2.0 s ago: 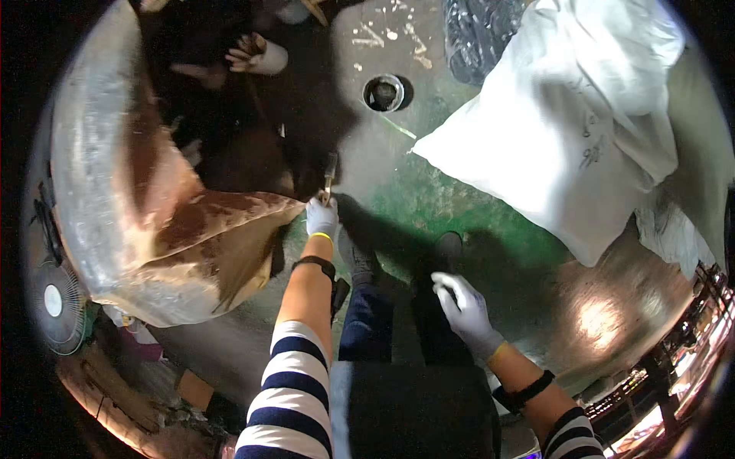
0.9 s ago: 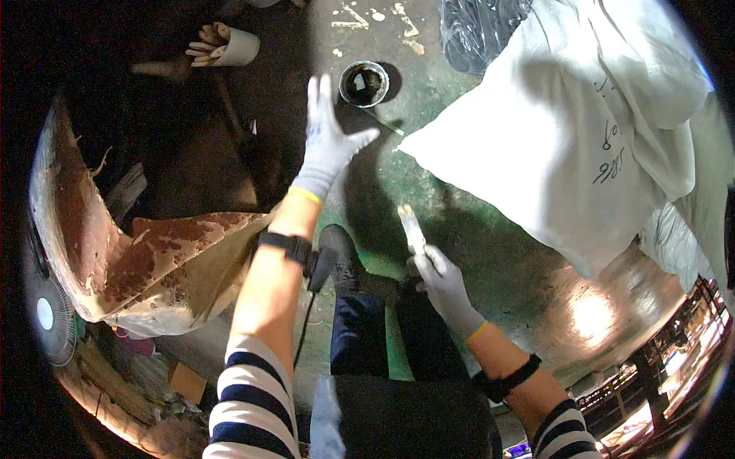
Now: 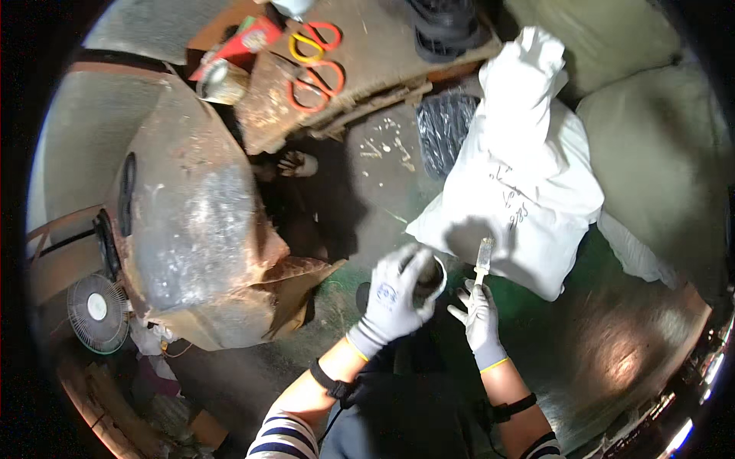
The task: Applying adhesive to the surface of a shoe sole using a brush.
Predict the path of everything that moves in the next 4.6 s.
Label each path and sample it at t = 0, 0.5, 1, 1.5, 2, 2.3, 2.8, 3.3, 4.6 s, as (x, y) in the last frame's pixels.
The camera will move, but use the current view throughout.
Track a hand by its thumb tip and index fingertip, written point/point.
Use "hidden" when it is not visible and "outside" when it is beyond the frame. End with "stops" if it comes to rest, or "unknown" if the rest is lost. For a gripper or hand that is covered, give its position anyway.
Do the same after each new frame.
wooden-handled brush: (481, 269) (486, 301) (370, 453) outside hidden hidden hidden hidden outside
round metal adhesive can: (426, 275) outside hidden hidden hidden hidden hidden hidden hidden
left hand: (427, 295)/(424, 249) outside/(424, 427) outside outside outside outside outside outside outside
right hand: (480, 285)/(470, 279) (483, 330)/(465, 325) outside/(363, 454) outside unknown

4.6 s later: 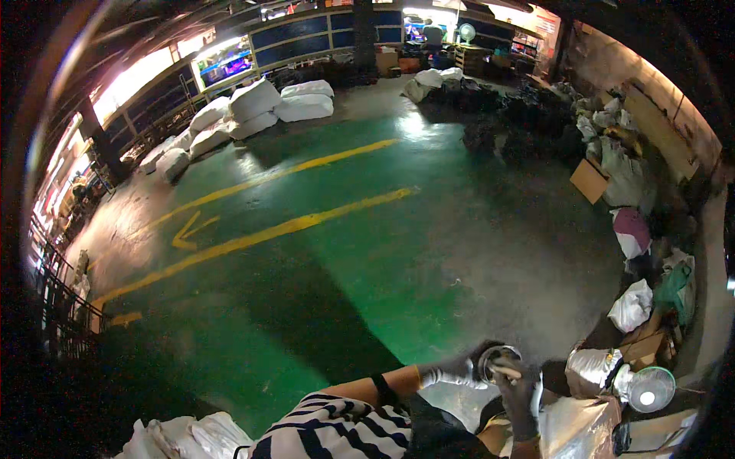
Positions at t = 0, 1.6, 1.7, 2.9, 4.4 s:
wooden-handled brush: (504, 369) (561, 400) (563, 400) (553, 407) (554, 411)
round metal adhesive can: (498, 365) (545, 398) (545, 398) (543, 400) (539, 403)
left hand: (488, 388)/(506, 346) (527, 411)/(561, 382) (527, 411)/(561, 382) (525, 414)/(556, 383) (521, 413)/(552, 385)
right hand: (496, 375)/(499, 368) (556, 401)/(558, 398) (558, 402)/(561, 399) (548, 408)/(551, 409) (549, 408)/(553, 408)

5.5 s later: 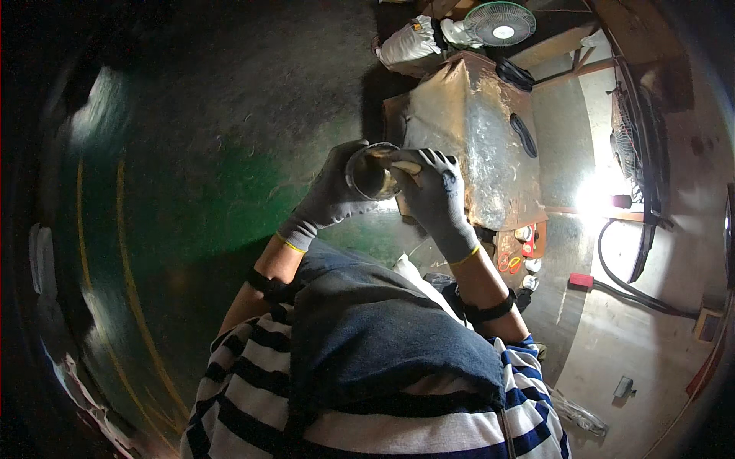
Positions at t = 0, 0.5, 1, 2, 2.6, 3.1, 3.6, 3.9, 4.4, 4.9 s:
round metal adhesive can: (374, 172) (373, 175) (379, 178) (382, 177) (384, 181) (382, 176) (381, 176) (389, 178) (386, 175) (384, 173)
left hand: (374, 204)/(364, 143) (375, 208)/(364, 143) (383, 210)/(373, 148) (384, 203)/(374, 145) (383, 208)/(374, 150) (384, 207)/(373, 149) stops
right hand: (393, 171)/(392, 161) (396, 169)/(397, 158) (395, 171)/(397, 161) (402, 173)/(406, 162) (399, 182)/(402, 171) (398, 182)/(396, 171) (401, 175)/(398, 165) (389, 185)/(387, 176) (402, 174)/(404, 161) (405, 172)/(403, 161)

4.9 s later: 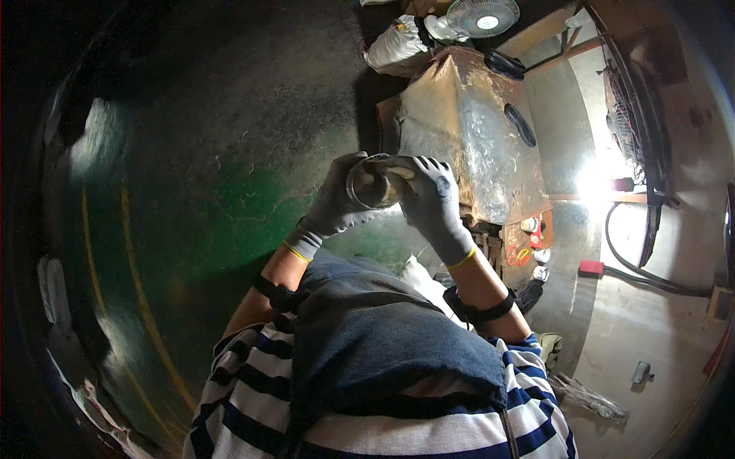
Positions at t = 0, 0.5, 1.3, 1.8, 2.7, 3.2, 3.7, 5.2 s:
wooden-handled brush: (395, 172) (408, 175) (407, 171) (410, 178) (413, 175) (410, 182) (437, 180) (464, 275)
round metal adhesive can: (374, 182) (382, 179) (387, 184) (391, 189) (388, 181) (391, 183) (396, 185) (465, 265)
left hand: (381, 212)/(366, 157) (389, 210)/(372, 155) (393, 213)/(382, 159) (393, 213)/(390, 161) (390, 209)/(379, 156) (393, 210)/(381, 159) (394, 215)/(391, 158) (496, 127)/(503, 123)
right hand: (394, 180)/(391, 169) (402, 181)/(403, 174) (395, 177)/(399, 168) (405, 184)/(411, 179) (407, 184)/(410, 172) (402, 189)/(410, 178) (429, 182)/(441, 176) (462, 276)/(464, 275)

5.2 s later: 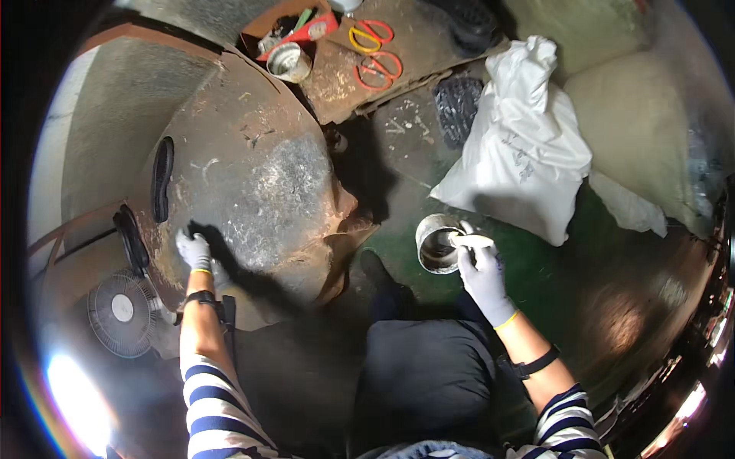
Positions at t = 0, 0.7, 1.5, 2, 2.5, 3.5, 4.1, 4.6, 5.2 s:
wooden-handled brush: (462, 240) (426, 247) (436, 249) (449, 239) (470, 229) (439, 231) (443, 236) (444, 244) (442, 247)
round metal adhesive can: (440, 243) (410, 249) (421, 253) (439, 250) (463, 238) (442, 241) stops
black rubber shoe sole: (162, 178) (167, 167) (225, 239) (329, 303) (418, 310) (413, 287) stops
left hand: (200, 229)/(189, 224) (168, 199)/(155, 197) (214, 249)/(221, 253) (338, 322)/(327, 300) (423, 318)/(418, 304) (411, 292)/(395, 294) (458, 249)/(428, 245) (453, 245)/(425, 239) (451, 243)/(427, 237)
right hand: (464, 248)/(462, 243) (432, 248)/(430, 234) (437, 254)/(431, 246) (453, 246)/(448, 241) (471, 236)/(475, 229) (448, 239)/(446, 229) (447, 240)/(444, 217) (445, 243)/(441, 231) (443, 249)/(440, 240)

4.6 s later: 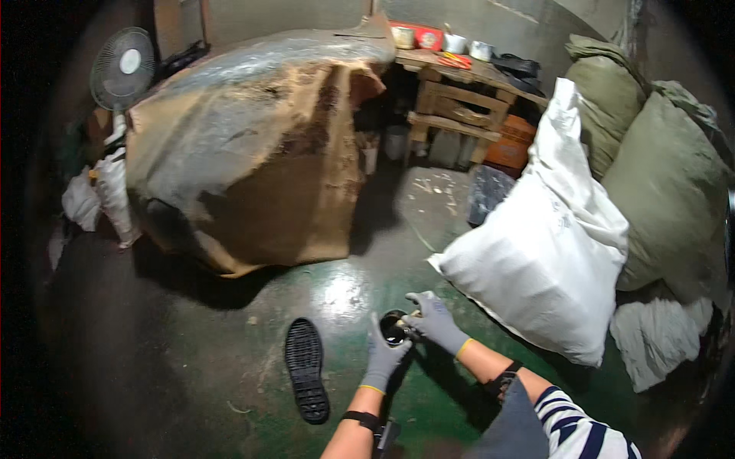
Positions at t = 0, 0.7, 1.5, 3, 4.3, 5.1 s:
wooden-handled brush: (404, 321) (399, 321) (407, 322) (409, 329) (398, 335) (398, 350)
left hand: (412, 342)/(375, 313) (411, 334)/(381, 309) (414, 342)/(384, 316) (409, 348)/(385, 324) stops
right hand: (406, 318)/(410, 298) (401, 323)/(401, 311) (407, 324)/(407, 316) (410, 334)/(409, 327) (399, 340)/(397, 333) (407, 354)/(397, 346)

